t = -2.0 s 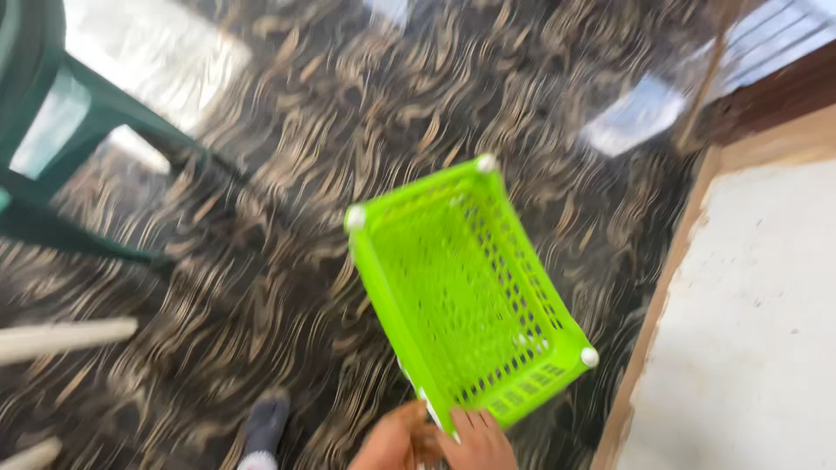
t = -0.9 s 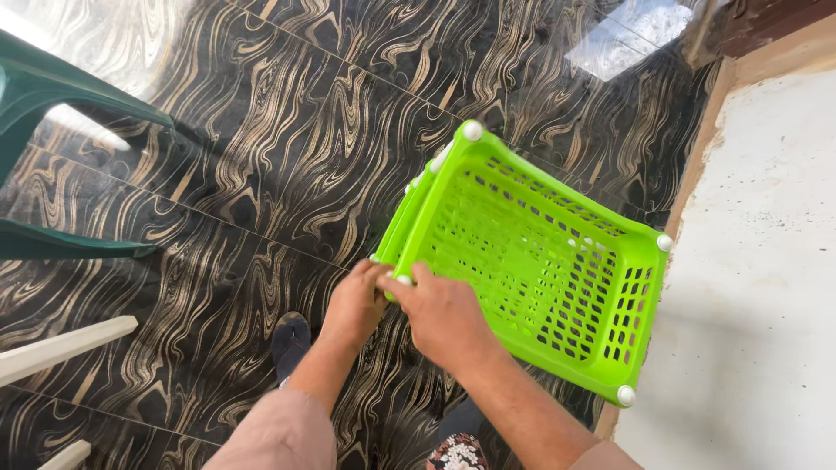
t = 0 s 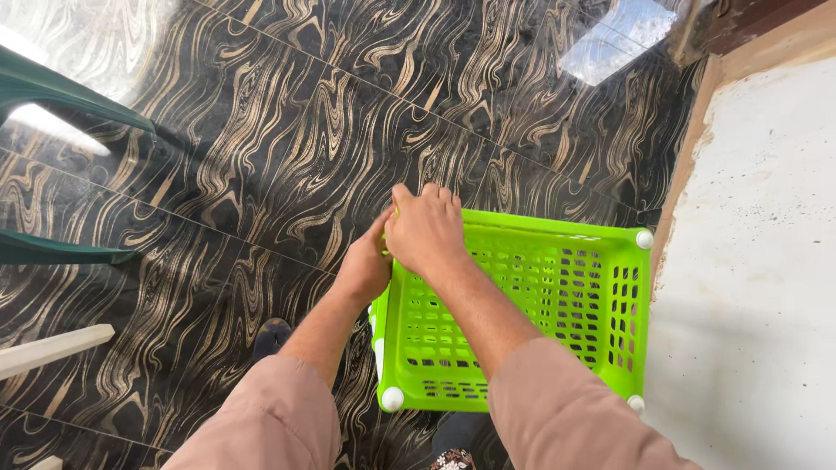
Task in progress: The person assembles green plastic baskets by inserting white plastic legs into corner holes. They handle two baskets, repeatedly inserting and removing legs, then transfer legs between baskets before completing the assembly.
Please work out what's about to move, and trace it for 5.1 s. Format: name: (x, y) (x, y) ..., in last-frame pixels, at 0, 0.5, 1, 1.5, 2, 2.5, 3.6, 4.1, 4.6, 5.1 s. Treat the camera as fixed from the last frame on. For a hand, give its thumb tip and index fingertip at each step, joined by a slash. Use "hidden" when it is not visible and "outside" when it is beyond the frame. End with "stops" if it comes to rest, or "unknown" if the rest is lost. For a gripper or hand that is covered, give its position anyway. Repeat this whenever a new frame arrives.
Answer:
green basket with white corner caps: (517, 311) (508, 347) (540, 362) (530, 353) (452, 273) (258, 221) (312, 215) (292, 231) stops
green basket with open corner holes: (483, 303) (474, 328) (504, 338) (502, 331) (477, 313) (477, 313) (477, 313) (477, 313) (487, 243) (490, 245)
white plastic leg: hidden hidden hidden hidden hidden (415, 376) (415, 376) (415, 376) (449, 361) (465, 394)
white plastic leg: hidden hidden hidden hidden hidden hidden (360, 258) (360, 258) (403, 309) (424, 313)
left hand: (391, 251)/(392, 205) (402, 243)/(399, 226) (430, 351)/(396, 322) (406, 320)/(404, 323) (278, 338)/(300, 333) (267, 365)/(280, 349) (237, 251)/(271, 251) (368, 340)/(368, 363) (424, 317)/(438, 316) (445, 331)/(466, 330)
right hand: (398, 213)/(405, 195) (390, 240)/(398, 220) (423, 246)/(428, 214) (670, 254)/(626, 253) (684, 290)/(643, 287) (356, 367)/(358, 347) (358, 293)/(368, 287) (441, 366)/(415, 386) (437, 335)/(423, 330) (484, 438)/(462, 381)

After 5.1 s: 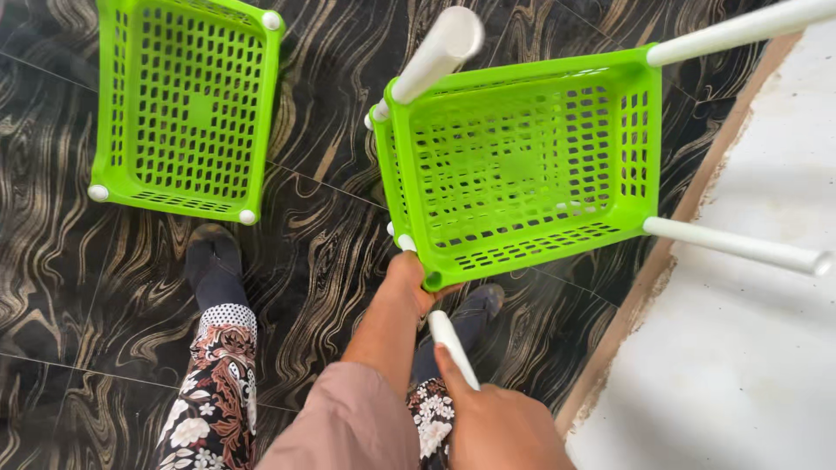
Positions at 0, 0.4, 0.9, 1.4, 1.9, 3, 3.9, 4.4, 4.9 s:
green basket with open corner holes: (525, 170) (576, 153) (611, 171) (615, 171) (615, 101) (607, 100) (600, 82) (510, 161) (592, 226)
green basket with white feet: (470, 170) (508, 159) (535, 174) (537, 182) (565, 128) (527, 124) (516, 100) (470, 160) (527, 198)
white plastic leg: (455, 355) (482, 330) (375, 190) (428, 162) (422, 185) (324, 289) (246, 131) stops
white plastic leg: (438, 55) (438, 55) (438, 55) (512, 89) (496, 122) (339, 271) (196, 121) stops
white plastic leg: (742, 31) (742, 31) (742, 31) (742, 31) hidden hidden hidden (336, 96) (450, 304)
white plastic leg: (408, 245) (452, 232) outside stops
left hand: (431, 249)/(457, 249) (444, 245)/(469, 254) (417, 190)/(397, 198) (468, 172)/(447, 163) (453, 182)/(438, 174) (346, 262)/(358, 275) (283, 139)/(239, 121) (392, 97)/(372, 61) (390, 239)/(378, 235)
right hand: (475, 424)/(452, 343) (486, 384)/(509, 318) (513, 84)/outside (474, 59)/(490, 89) (401, 121)/(441, 124) (348, 347)/(335, 328) (453, 188)/(483, 134) (560, 312)/(539, 278) (438, 257)/(426, 265)

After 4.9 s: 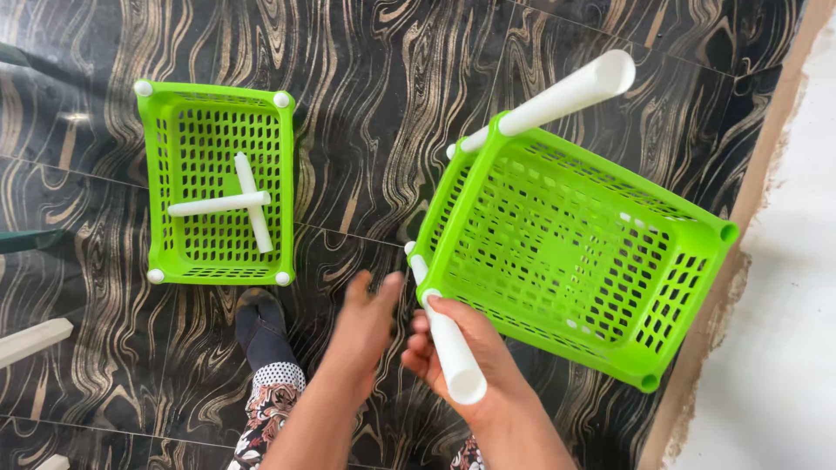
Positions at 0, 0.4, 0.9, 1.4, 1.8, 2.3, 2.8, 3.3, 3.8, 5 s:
green basket with open corner holes: (575, 255) (600, 240) (539, 197) (571, 186) (628, 230) (603, 186) (593, 211) (619, 177) (619, 177) (593, 216)
green basket with white feet: (509, 235) (529, 233) (490, 211) (522, 203) (547, 222) (541, 198) (538, 215) (535, 174) (535, 174) (536, 222)
white plastic leg: (453, 346) (501, 415) (512, 444) (571, 390) (546, 312) (500, 284) (524, 338) (371, 294) (240, 228) (255, 207)
white plastic leg: (567, 94) (567, 94) (567, 94) (567, 94) (567, 94) (542, 353) hidden (347, 283) (220, 231) (251, 194)
white plastic leg: (419, 270) (441, 300) hidden hidden hidden hidden hidden hidden hidden hidden
white plastic leg: hidden hidden hidden hidden hidden hidden hidden (465, 237) (465, 237) (463, 303)
left hand: (395, 287)/(387, 284) (477, 297)/(484, 309) (483, 332)/(477, 319) (535, 339)/(524, 333) (464, 265)/(478, 285) (468, 282)/(492, 282) (433, 281)/(478, 285) (384, 279)/(391, 274) (248, 219)/(241, 218) (459, 288)/(467, 296)
right hand: (436, 301)/(427, 310) (463, 355)/(459, 369) (489, 406)/(493, 387) (539, 390)/(541, 360) (502, 318)/(534, 290) (489, 300)/(494, 289) (462, 323)/(473, 298) (381, 263)/(416, 229) (392, 294)/(404, 255) (469, 322)/(487, 303)

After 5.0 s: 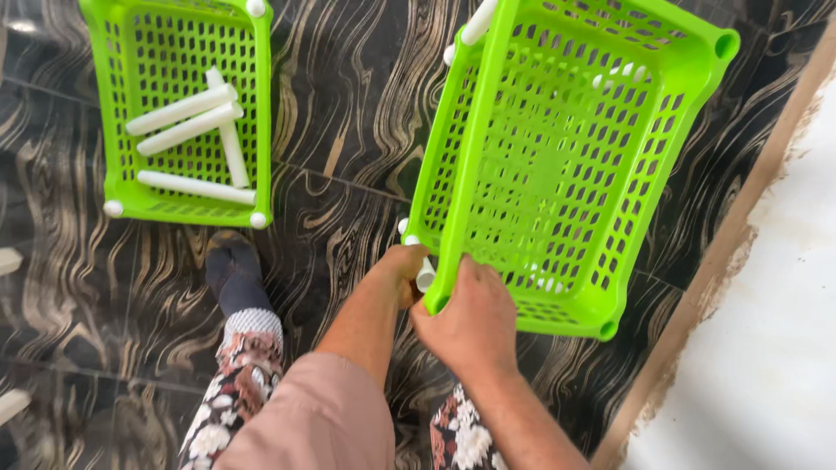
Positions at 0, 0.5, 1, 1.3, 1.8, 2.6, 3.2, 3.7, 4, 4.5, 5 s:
green basket with open corner holes: (575, 163) (511, 227) (490, 244) (485, 219) (427, 264) (466, 253) (438, 290) (429, 313) (382, 310) (421, 272) (494, 213)
green basket with white feet: (509, 170) (472, 215) (462, 228) (461, 215) (434, 263) (450, 208) (425, 255) (420, 285) (420, 277) (451, 175) (451, 175)
white plastic leg: (479, 21) (479, 21) (346, 124) (311, 110) (289, 161) (257, 236) (294, 329) (233, 329) stops
white plastic leg: hidden hidden hidden hidden hidden hidden (419, 127) (354, 186) (349, 148) (336, 50) (336, 50)
white plastic leg: (421, 265) (414, 334) (585, 279) stops
left hand: (425, 244)/(435, 251) (443, 336)/(451, 352) (379, 144)/(378, 107) (371, 154)/(364, 131) (304, 302)/(288, 278) (334, 226)/(354, 231) (315, 329)/(346, 343) (371, 200)/(373, 177) (378, 174)/(377, 175) (361, 359)/(336, 301) (377, 311)/(387, 307)
right hand: (423, 289)/(445, 267) (424, 207)/(474, 145) (344, 143)/(363, 99) (338, 163)/(346, 128) (305, 131)/(356, 84) (295, 283)/(288, 250) (418, 131)/(463, 117) (333, 197)/(347, 171) (299, 204)/(324, 191) (343, 93)/(372, 103) (704, 260)/(716, 241)

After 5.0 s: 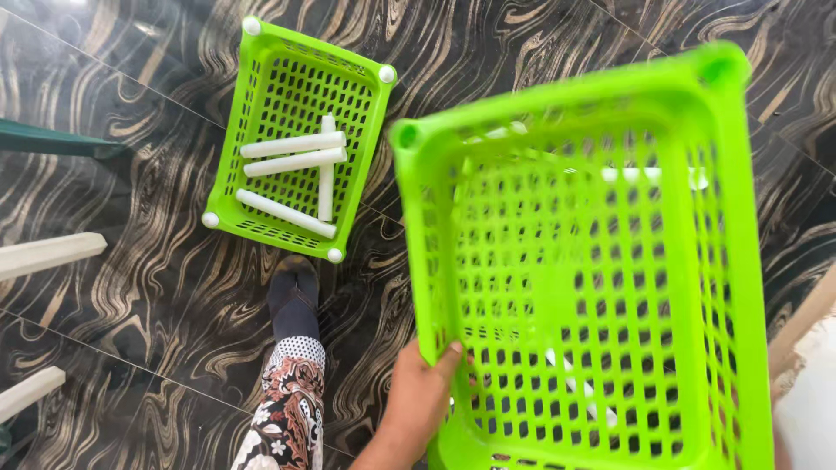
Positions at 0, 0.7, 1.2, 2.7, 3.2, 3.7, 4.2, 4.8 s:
green basket with open corner holes: (588, 281) (303, 116) (307, 143) stops
green basket with white feet: (529, 248) (529, 248) (529, 248) (529, 248) (540, 278) (539, 298) (525, 295) (522, 289)
white plastic leg: (468, 324) (468, 324) (467, 349) (493, 324) (450, 238) (454, 257) (454, 241) (421, 259)
white plastic leg: (518, 127) (518, 127) (518, 127) (518, 127) (469, 232) (459, 307) (425, 299) (423, 273)
left hand: (459, 338)/(465, 337) (311, 179)/(331, 187) (431, 334)/(430, 358) (472, 316)/(471, 326) (450, 212)/(460, 235) (462, 282)/(437, 286) (437, 272)/(432, 252) (445, 277)/(435, 274)
right hand: (743, 367)/(755, 353) (514, 387)/(534, 359) (461, 341)/(446, 349) (465, 377)/(467, 335) (467, 241)/(475, 236) (475, 294)/(449, 313) (423, 327)/(440, 309) (421, 331)/(450, 273)

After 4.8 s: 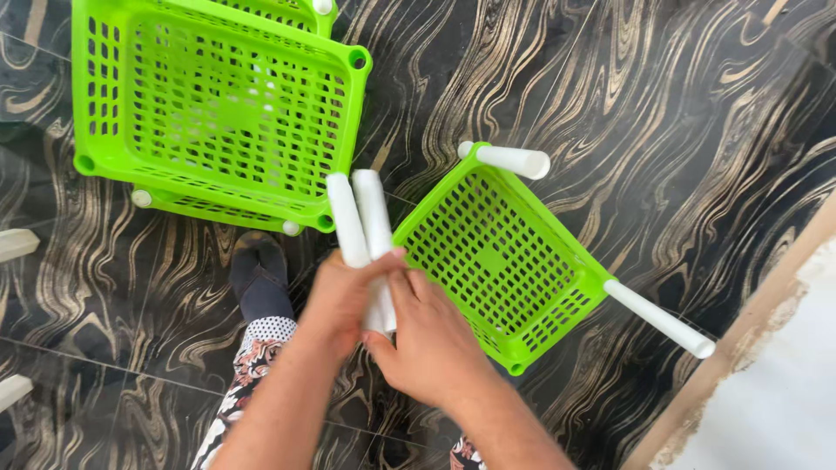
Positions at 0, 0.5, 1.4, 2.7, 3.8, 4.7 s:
green basket with white feet: (496, 258) (496, 258) (486, 270) (471, 281) (450, 247) (460, 248)
white plastic leg: (353, 242) (205, 125) (214, 139) stops
white plastic leg: (378, 248) (208, 158) stops
white plastic leg: (512, 159) (512, 159) (472, 177) (552, 352) (452, 310) (280, 65)
white plastic leg: (660, 319) (660, 319) hidden (587, 300) (478, 301) (213, 136)
left hand: (401, 252)/(392, 247) (242, 145)/(217, 153) (431, 258)/(432, 207) (577, 348)/(572, 333) (460, 294)/(466, 287) (379, 230)/(342, 210)
right hand: (367, 324)/(396, 252) (532, 90)/(549, 72) (519, 235)/(491, 165) (587, 317)/(594, 314) (475, 373)/(496, 313) (456, 352)/(460, 341)

